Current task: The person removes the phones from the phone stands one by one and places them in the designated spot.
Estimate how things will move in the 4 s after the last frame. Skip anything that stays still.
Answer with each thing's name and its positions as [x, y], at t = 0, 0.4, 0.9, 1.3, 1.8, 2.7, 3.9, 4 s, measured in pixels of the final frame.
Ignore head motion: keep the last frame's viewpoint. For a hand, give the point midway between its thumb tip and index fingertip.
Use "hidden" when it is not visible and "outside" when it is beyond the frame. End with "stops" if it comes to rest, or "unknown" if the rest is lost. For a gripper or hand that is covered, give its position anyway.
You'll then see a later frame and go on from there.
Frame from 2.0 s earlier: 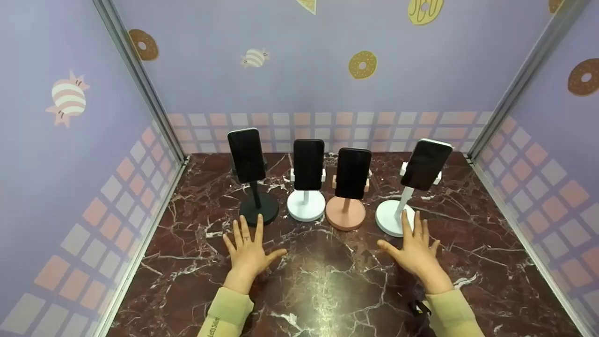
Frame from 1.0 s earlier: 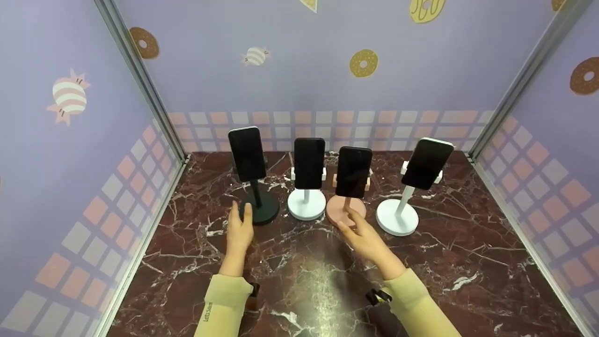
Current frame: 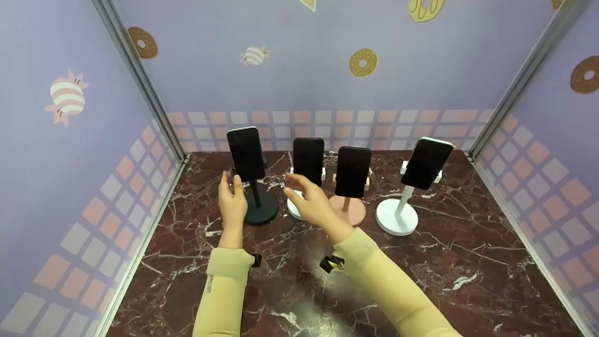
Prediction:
black phone stand: [256, 197] [256, 197] [256, 197] [256, 196] [256, 199] [268, 216] [312, 232] [313, 233]
phone with mint green edge: [246, 154] [246, 154] [246, 154] [248, 155] [247, 158] [258, 171] [313, 195] [315, 196]
left hand: [228, 171] [228, 163] [231, 161] [233, 162] [232, 166] [243, 179] [295, 201] [297, 202]
right hand: [282, 179] [265, 164] [260, 156] [260, 155] [258, 160] [271, 174] [325, 199] [326, 200]

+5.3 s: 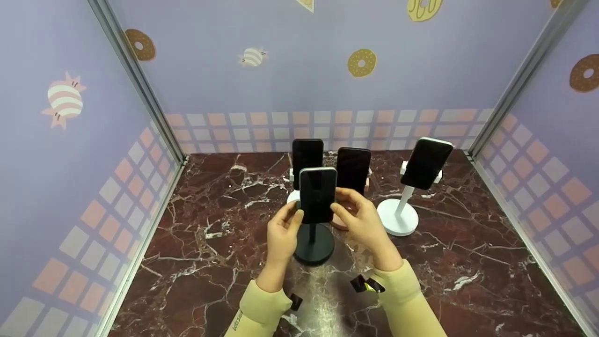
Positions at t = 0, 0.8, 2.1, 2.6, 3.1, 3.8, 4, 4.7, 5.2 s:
right hand: [329, 195] [301, 167] [293, 174] [298, 171] [301, 171] stops

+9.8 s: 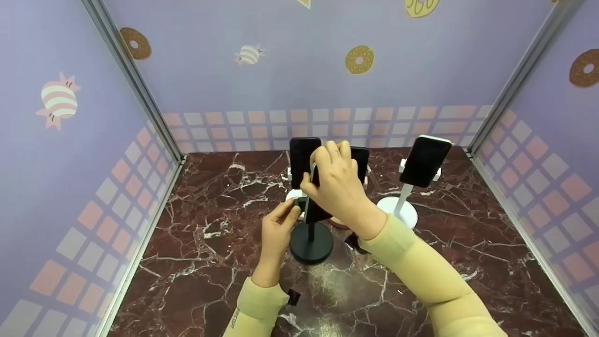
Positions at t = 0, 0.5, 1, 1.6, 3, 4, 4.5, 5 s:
phone with mint green edge: [326, 192] [336, 196] [352, 207] [367, 215] [374, 238] [372, 256] [372, 262] [371, 264]
left hand: [295, 199] [296, 199] [295, 199] [296, 200] [301, 205] [311, 210] stops
right hand: [309, 164] [320, 168] [337, 180] [356, 187] [360, 211] [356, 229] [353, 238] [353, 241]

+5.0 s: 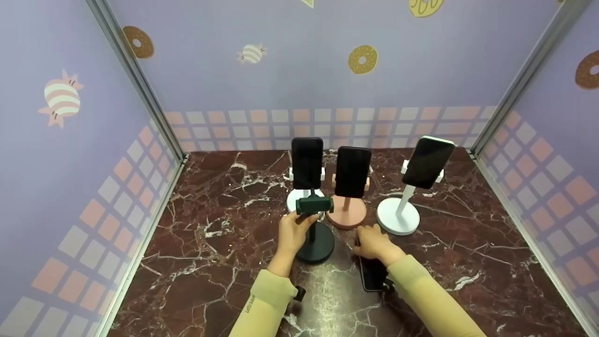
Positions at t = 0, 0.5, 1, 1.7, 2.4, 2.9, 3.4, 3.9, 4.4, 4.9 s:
black phone stand: [313, 231] [306, 231] [283, 227] [261, 210] [253, 202] stops
left hand: [313, 210] [305, 210] [280, 204] [256, 188] [248, 177] [247, 173] stops

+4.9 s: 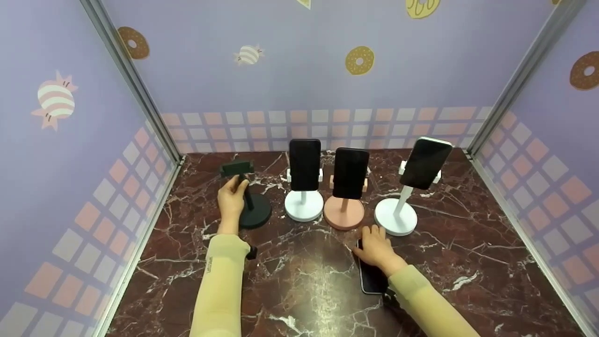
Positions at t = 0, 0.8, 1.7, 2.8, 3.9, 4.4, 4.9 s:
left hand: [243, 174] [243, 174] [240, 175] [268, 184] [287, 168] [285, 169] [280, 173]
right hand: [355, 239] [355, 239] [351, 236] [325, 219] [313, 182] [312, 176] [311, 174]

